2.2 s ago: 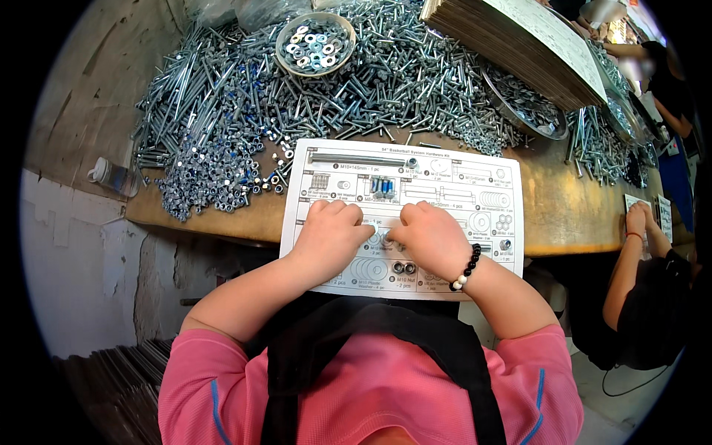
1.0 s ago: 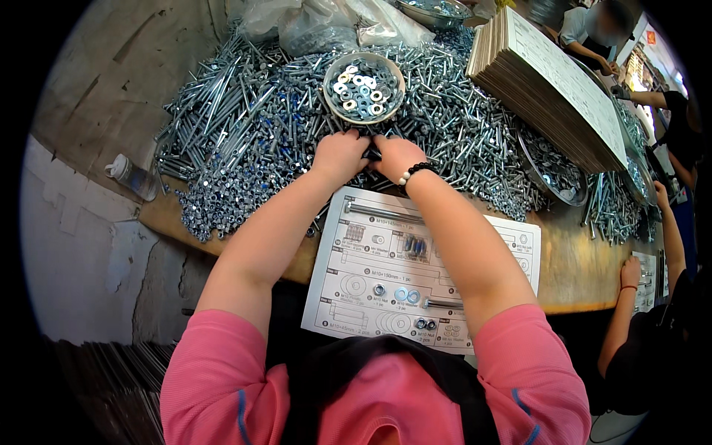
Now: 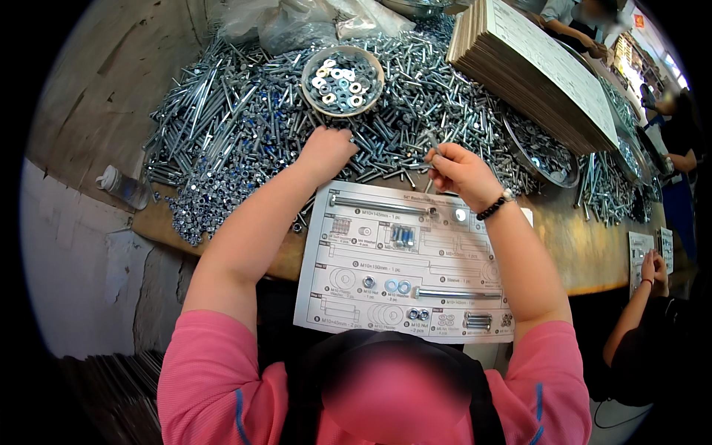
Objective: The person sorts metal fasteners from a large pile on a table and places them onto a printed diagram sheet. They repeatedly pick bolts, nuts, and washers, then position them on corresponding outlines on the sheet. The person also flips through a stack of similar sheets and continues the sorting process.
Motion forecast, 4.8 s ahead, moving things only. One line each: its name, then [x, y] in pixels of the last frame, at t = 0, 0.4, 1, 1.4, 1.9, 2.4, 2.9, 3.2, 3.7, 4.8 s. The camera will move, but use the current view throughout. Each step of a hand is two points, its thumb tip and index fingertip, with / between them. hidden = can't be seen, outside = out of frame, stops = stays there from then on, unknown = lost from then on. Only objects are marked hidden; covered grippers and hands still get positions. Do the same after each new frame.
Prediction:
pair of steel bolts: [432, 171] [474, 235] [477, 247] [468, 235] [479, 251] [472, 246] stops
steel bolt: hidden [397, 187] [445, 231] [445, 231] [448, 237] [444, 238] stops
steel bolt: hidden [396, 168] [410, 184] [373, 149] [445, 234] [443, 244] stops
left hand: [344, 159]/[348, 155] [393, 175]/[393, 165] [405, 180]/[407, 171] [371, 152]/[372, 139] [441, 240]/[444, 230] [430, 242]/[439, 230] [430, 244]/[428, 234] [429, 244]/[429, 234] [429, 244]/[428, 235] [429, 250]/[436, 228]
right hand: [432, 159]/[425, 162] [481, 240]/[476, 241] [485, 250]/[485, 243] [469, 243]/[473, 240] [487, 259]/[488, 255] [480, 257]/[482, 246] [479, 250]/[480, 240] [474, 248]/[476, 239] [471, 254]/[476, 242] [543, 184]/[546, 179]

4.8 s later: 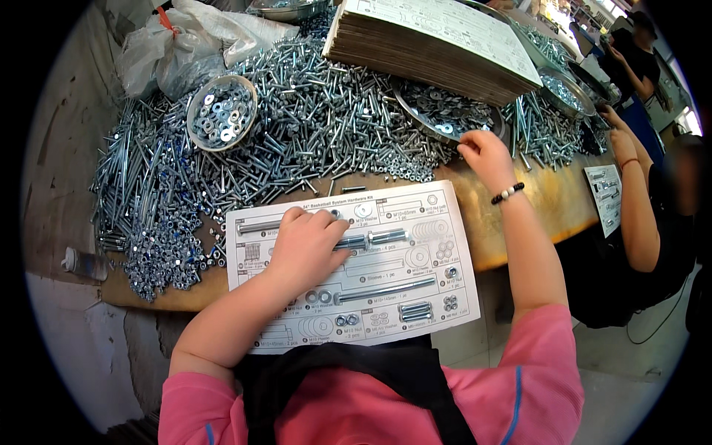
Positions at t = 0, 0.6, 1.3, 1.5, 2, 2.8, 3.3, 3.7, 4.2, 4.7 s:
stack of flat washers: hidden hidden hidden hidden [463, 106] [399, 159] [336, 214] [338, 224] [335, 234] [359, 254]
left hand: [344, 252]/[345, 229] [312, 259]/[311, 241] [311, 259]/[308, 242] [307, 261]/[305, 242] [306, 262]/[305, 245] [333, 257]/[331, 234] [332, 234]/[329, 208] [332, 244]/[337, 214] [326, 255]/[312, 215] [342, 282]/[357, 254]
right hand: [460, 149]/[463, 142] [451, 132]/[437, 120] [446, 128]/[436, 116] [449, 126]/[436, 115] [466, 102]/[467, 92] [411, 141]/[396, 138] [349, 207]/[321, 194] [376, 206]/[332, 188] [379, 243]/[335, 210] [346, 279]/[338, 256]

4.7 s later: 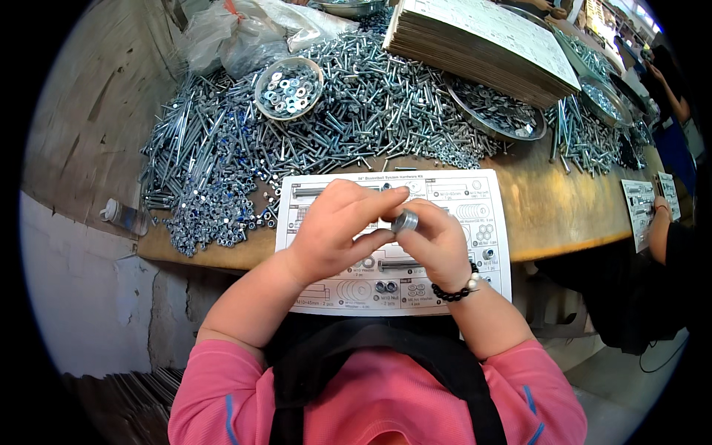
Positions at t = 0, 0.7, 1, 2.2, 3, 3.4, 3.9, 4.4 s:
stack of flat washers: [405, 222] [456, 230] [453, 249] [449, 236] [476, 218] [483, 208] [475, 208] [475, 208]
small stack of flat washers: hidden [433, 237] [450, 193] [468, 209] stops
flat metal washer: hidden hidden hidden hidden [361, 223] [277, 228] [191, 280] hidden
left hand: [389, 235]/[408, 202] [426, 249]/[441, 217] [446, 209]/[456, 182] [432, 262]/[446, 228] [356, 240]/[359, 209] [275, 243]/[271, 219] [196, 282]/[194, 279] [244, 264]/[247, 266]
right hand: [394, 233]/[388, 213] [430, 257]/[425, 233] [430, 271]/[424, 252] [457, 246]/[415, 240] [473, 235]/[471, 214] [484, 214]/[490, 207] [509, 123]/[508, 120] [508, 116]/[504, 115]

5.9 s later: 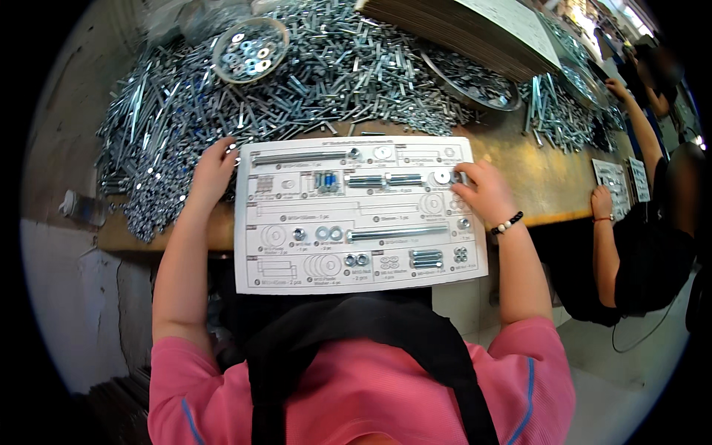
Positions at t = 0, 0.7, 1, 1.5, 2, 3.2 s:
printed diagram sheet with fasteners: [360, 212] [361, 213] [366, 218] [454, 212] [504, 209] [521, 201]
left hand: [234, 152]/[231, 140] [235, 162]/[241, 150] [236, 160]/[245, 144] [348, 163]/[351, 139] [455, 153]/[440, 136] [340, 170]/[349, 144]
right hand: [455, 190]/[460, 171] [485, 257]/[486, 237] [494, 255]/[490, 235] [557, 240]/[552, 222] [585, 235]/[580, 222] [600, 232]/[600, 228]

